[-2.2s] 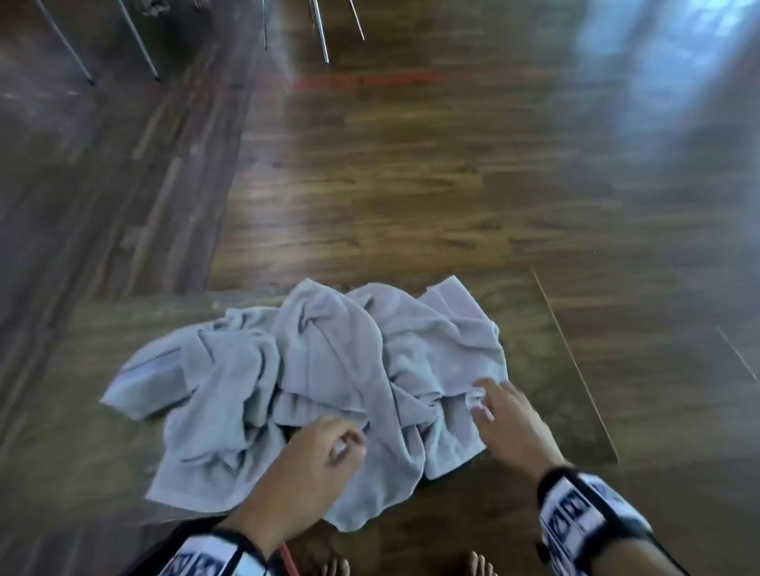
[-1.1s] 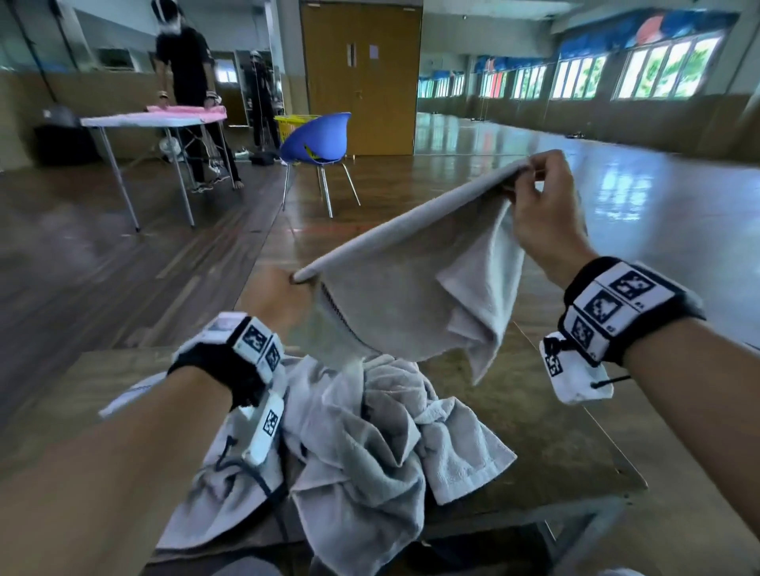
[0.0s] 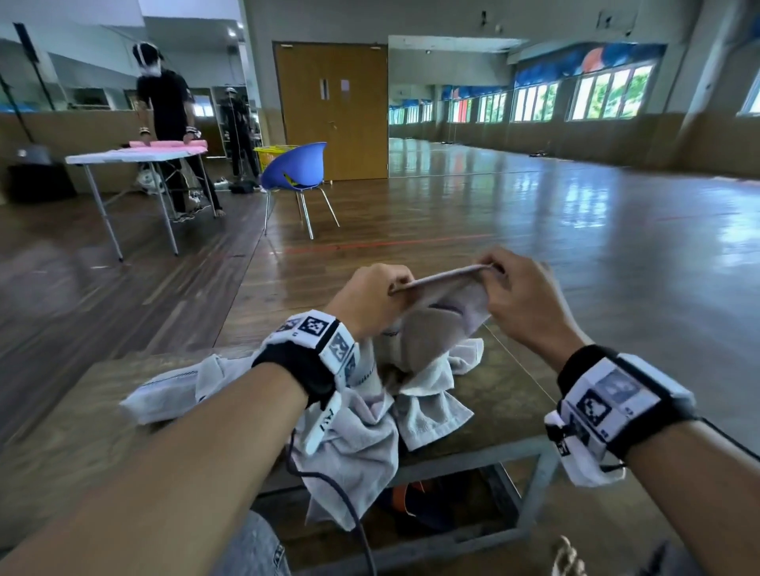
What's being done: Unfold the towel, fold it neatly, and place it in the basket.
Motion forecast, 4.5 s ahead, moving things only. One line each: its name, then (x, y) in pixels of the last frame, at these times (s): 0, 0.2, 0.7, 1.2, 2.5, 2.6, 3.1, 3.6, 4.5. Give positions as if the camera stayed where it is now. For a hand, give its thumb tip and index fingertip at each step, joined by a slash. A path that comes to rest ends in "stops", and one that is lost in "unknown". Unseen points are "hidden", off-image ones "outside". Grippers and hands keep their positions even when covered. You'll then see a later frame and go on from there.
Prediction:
grey towel with checkered stripe: (437, 315) (442, 316) (444, 421) (444, 423) (390, 297) (397, 308) (423, 345) (454, 393) (426, 405)
left hand: (409, 298)/(412, 305) (363, 298)/(363, 305) (385, 385)/(377, 402) (423, 375)/(413, 379) (345, 279)/(337, 297) (345, 299)/(337, 315) (344, 335)/(330, 355) (359, 378)/(350, 388) (368, 337)/(370, 341)
right hand: (485, 274)/(476, 272) (540, 254)/(524, 247) (523, 394)/(523, 404) (451, 385)/(448, 389) (455, 278)/(451, 281) (462, 294)/(457, 298) (504, 331)/(503, 339) (547, 368)/(550, 382) (469, 342)/(473, 344)

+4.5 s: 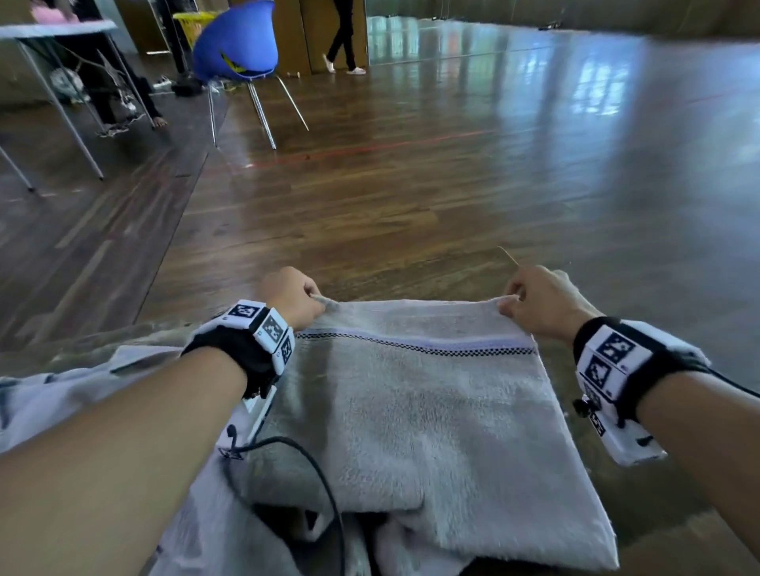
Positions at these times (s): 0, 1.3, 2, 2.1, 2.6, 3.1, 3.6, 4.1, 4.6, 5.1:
grey towel with checkered stripe: (427, 416) (514, 541) (510, 480) (512, 484) (523, 498) (529, 492) (471, 434) (440, 432) (544, 139) (551, 505)
left hand: (320, 307)/(324, 312) (477, 397)/(475, 370) (520, 337)/(506, 339) (523, 342)/(512, 340) (545, 375)/(536, 365) (507, 385)/(495, 380) (358, 364)/(338, 382) (275, 338)/(281, 326) outside (372, 458)/(359, 459)
right hand: (500, 304)/(508, 308) (518, 418)/(521, 418) (510, 346)/(527, 334) (514, 345)/(531, 339) (532, 365)/(534, 346) (527, 356)/(523, 345) (630, 322)/(621, 314) (626, 314)/(631, 320) outside outside

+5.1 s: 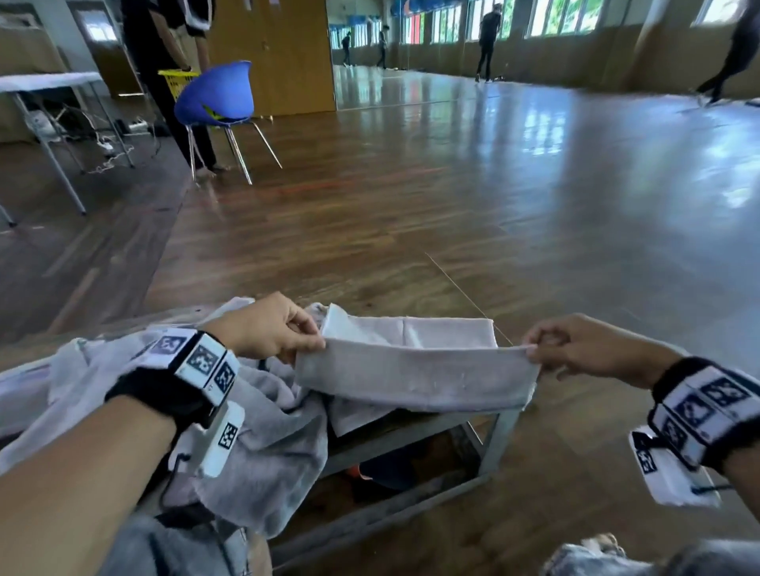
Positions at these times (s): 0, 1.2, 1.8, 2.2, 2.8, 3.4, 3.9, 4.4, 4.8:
grey towel with checkered stripe: (416, 362) (403, 285) (412, 337) (414, 337) (416, 338) (416, 346) stops
left hand: (324, 344)/(318, 348) (325, 259)/(325, 252) (323, 325)/(315, 336) (322, 332)/(309, 342) (395, 353)/(379, 361) (411, 345)/(408, 322) (365, 333)/(349, 314) (377, 337)/(376, 319) (349, 334)/(324, 342)
right hand: (526, 354)/(528, 358) (493, 260)/(486, 251) (503, 354)/(503, 351) (505, 355)/(508, 347) (441, 353)/(446, 363) (415, 353)/(419, 320) (440, 351)/(473, 321) (393, 354)/(400, 324) (393, 354)/(401, 325)

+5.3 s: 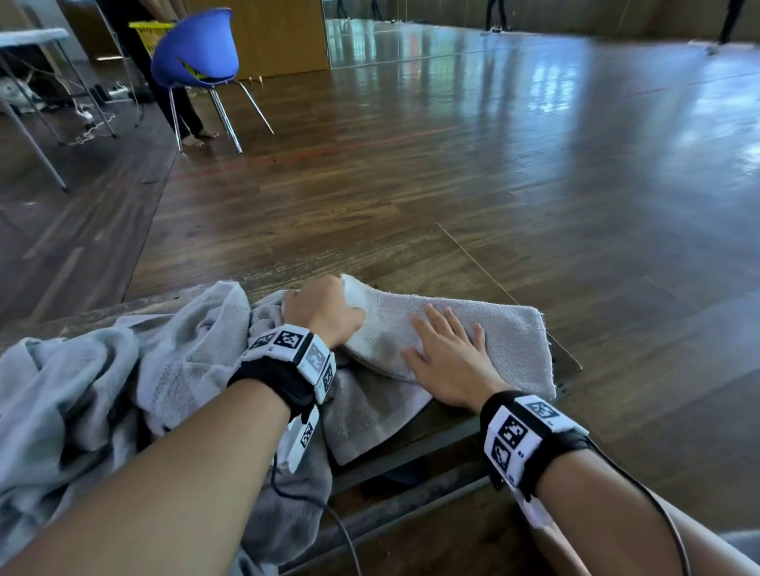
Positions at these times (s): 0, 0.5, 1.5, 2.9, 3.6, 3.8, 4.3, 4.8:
grey towel with checkered stripe: (442, 336) (483, 331) (488, 331) (491, 335) (509, 341) (506, 341) (496, 334) (483, 343)
left hand: (354, 310)/(338, 311) (488, 381)/(479, 309) (546, 362)/(540, 362) (557, 364)/(560, 356) (519, 348)/(515, 317) (518, 352)/(513, 319) (502, 350)/(493, 305) (486, 337)/(463, 304)
right hand: (407, 344)/(411, 316) (490, 319)/(484, 325) (551, 359)/(528, 346) (550, 348)/(543, 348) (556, 363)/(544, 351) (551, 353)/(552, 342) (500, 333)/(498, 304) (500, 327)/(513, 300)

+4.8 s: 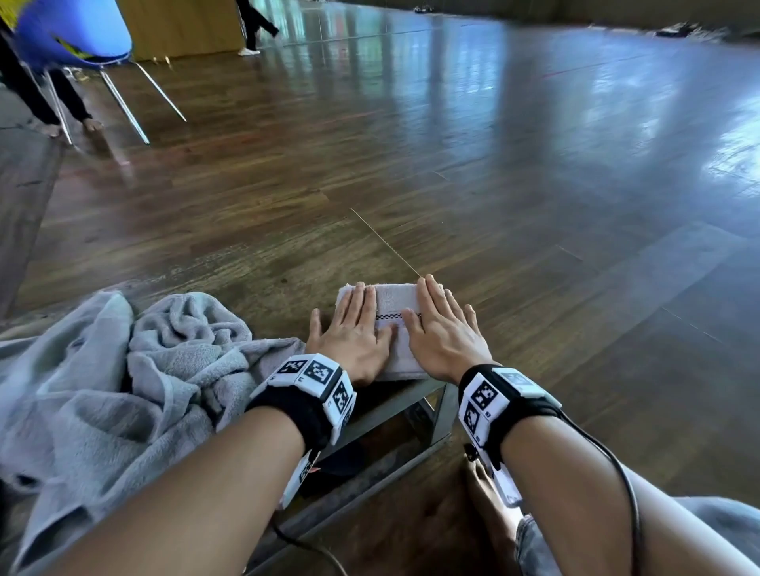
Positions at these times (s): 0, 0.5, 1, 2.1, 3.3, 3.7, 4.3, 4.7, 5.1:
grey towel with checkered stripe: (392, 327) (382, 327) (377, 315) hidden outside outside outside outside hidden
left hand: (392, 321)/(371, 289) (362, 319)/(329, 302) (366, 285)/(354, 287) unknown
right hand: (405, 308)/(420, 280) (398, 320)/(425, 285) (412, 272)/(437, 271) unknown

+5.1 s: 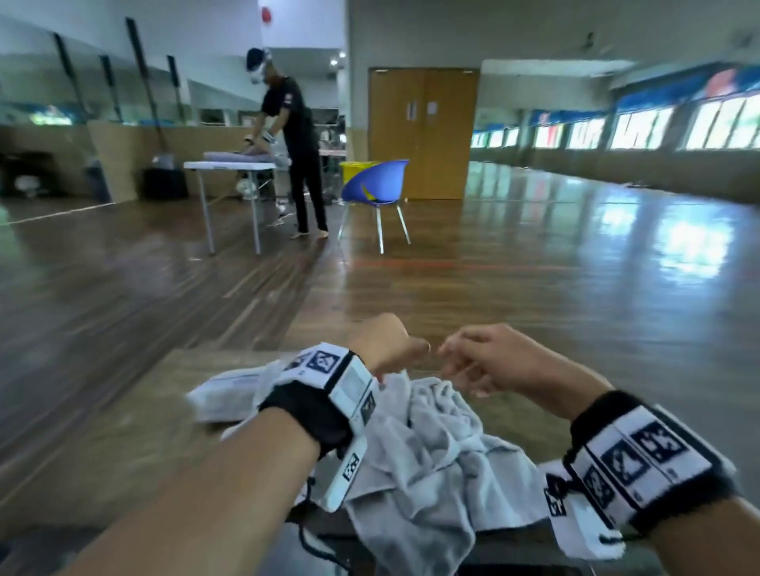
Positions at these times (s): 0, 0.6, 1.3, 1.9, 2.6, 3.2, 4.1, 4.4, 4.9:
grey towel with checkered stripe: (457, 445) (472, 455) (488, 407) (568, 396) (517, 394) (529, 412) (545, 404) (549, 455) (556, 462)
left hand: (422, 346)/(405, 366) (452, 443)/(462, 430) (400, 374)/(416, 375) (484, 392)/(472, 398) (496, 359)/(518, 369) (494, 384)/(506, 374) (485, 358)/(477, 377) (504, 423)/(481, 430) (524, 445)/(514, 453)
right hand: (445, 342)/(441, 362) (467, 475)/(473, 444) (601, 376)/(605, 368) (651, 376)/(643, 361) (507, 417)/(511, 383) (528, 396)/(520, 389) (613, 404)/(612, 417) (601, 440)/(610, 458) (561, 431)/(579, 441)

